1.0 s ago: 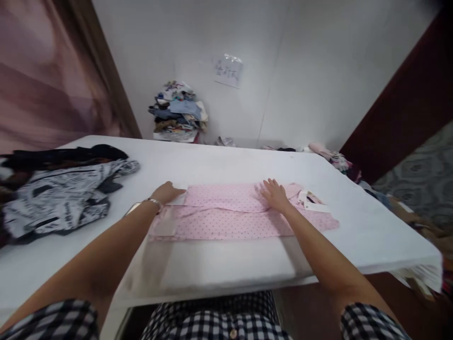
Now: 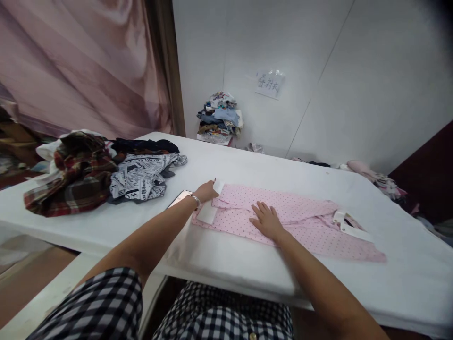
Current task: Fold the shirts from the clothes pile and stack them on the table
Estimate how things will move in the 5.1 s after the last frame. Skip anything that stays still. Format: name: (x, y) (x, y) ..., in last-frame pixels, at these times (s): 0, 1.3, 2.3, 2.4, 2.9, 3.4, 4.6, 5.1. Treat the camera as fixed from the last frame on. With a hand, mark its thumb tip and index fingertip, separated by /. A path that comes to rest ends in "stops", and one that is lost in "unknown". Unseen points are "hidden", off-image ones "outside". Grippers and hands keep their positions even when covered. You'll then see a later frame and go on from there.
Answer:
pink polka-dot shirt with white collar: (283, 220) (309, 227) (269, 223) (270, 223) (294, 225) (292, 222) (290, 222) (307, 168)
right hand: (250, 218)/(252, 206) (278, 212)/(276, 201) (249, 214)/(251, 201) (248, 215)/(250, 201) (306, 202)/(289, 197) (297, 218)/(300, 204) (303, 233)/(300, 238) (342, 195)/(338, 188)

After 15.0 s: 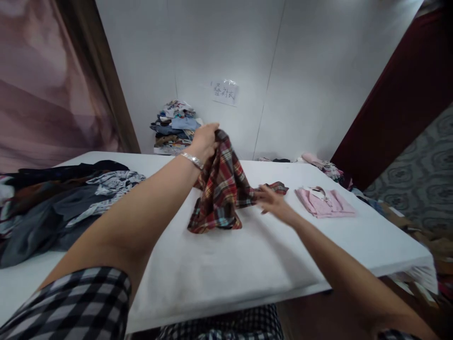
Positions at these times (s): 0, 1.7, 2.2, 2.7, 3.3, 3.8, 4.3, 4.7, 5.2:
red and brown plaid shirt: (222, 187) (219, 172) (215, 160) (244, 193) (238, 203) (233, 194) (232, 192) (239, 208) (238, 210)
left hand: (219, 126)/(217, 125) (158, 131)/(156, 135) unknown
right hand: (260, 203)/(260, 186) (272, 145)/(272, 147) (248, 157)/(246, 158) (283, 180)/(276, 182) (283, 230)/(278, 224) (279, 217)/(277, 201) (284, 181)/(274, 179) (289, 197)/(292, 209) (263, 181)/(269, 175)

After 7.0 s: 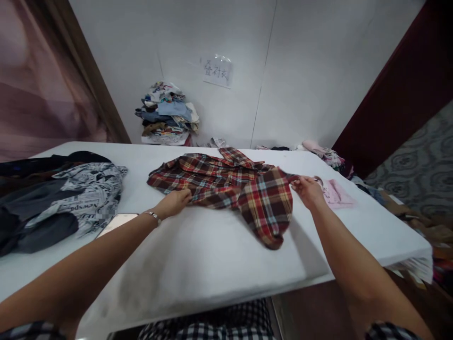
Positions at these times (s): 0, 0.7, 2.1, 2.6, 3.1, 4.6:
red and brown plaid shirt: (226, 184) (226, 186) (223, 201) (220, 199) (218, 194) (228, 200)
left hand: (192, 197)/(190, 204) (200, 203)/(197, 199) (189, 231)/(189, 235) (170, 208)/(169, 212) (183, 198)/(183, 198) (159, 211)/(156, 221)
right hand: (297, 175)/(300, 181) (268, 240)/(266, 220) (394, 258)/(367, 232) (334, 184)/(332, 184) (296, 187)/(297, 187) (311, 213)/(313, 214)

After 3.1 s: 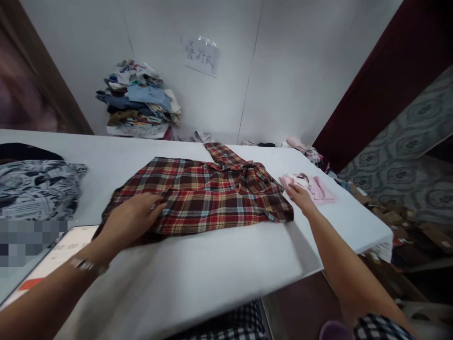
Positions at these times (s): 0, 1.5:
red and brown plaid shirt: (205, 196) (217, 203)
left hand: (164, 204)/(163, 203) (132, 221)/(128, 234)
right hand: (287, 187)/(287, 185) (299, 211)/(300, 212)

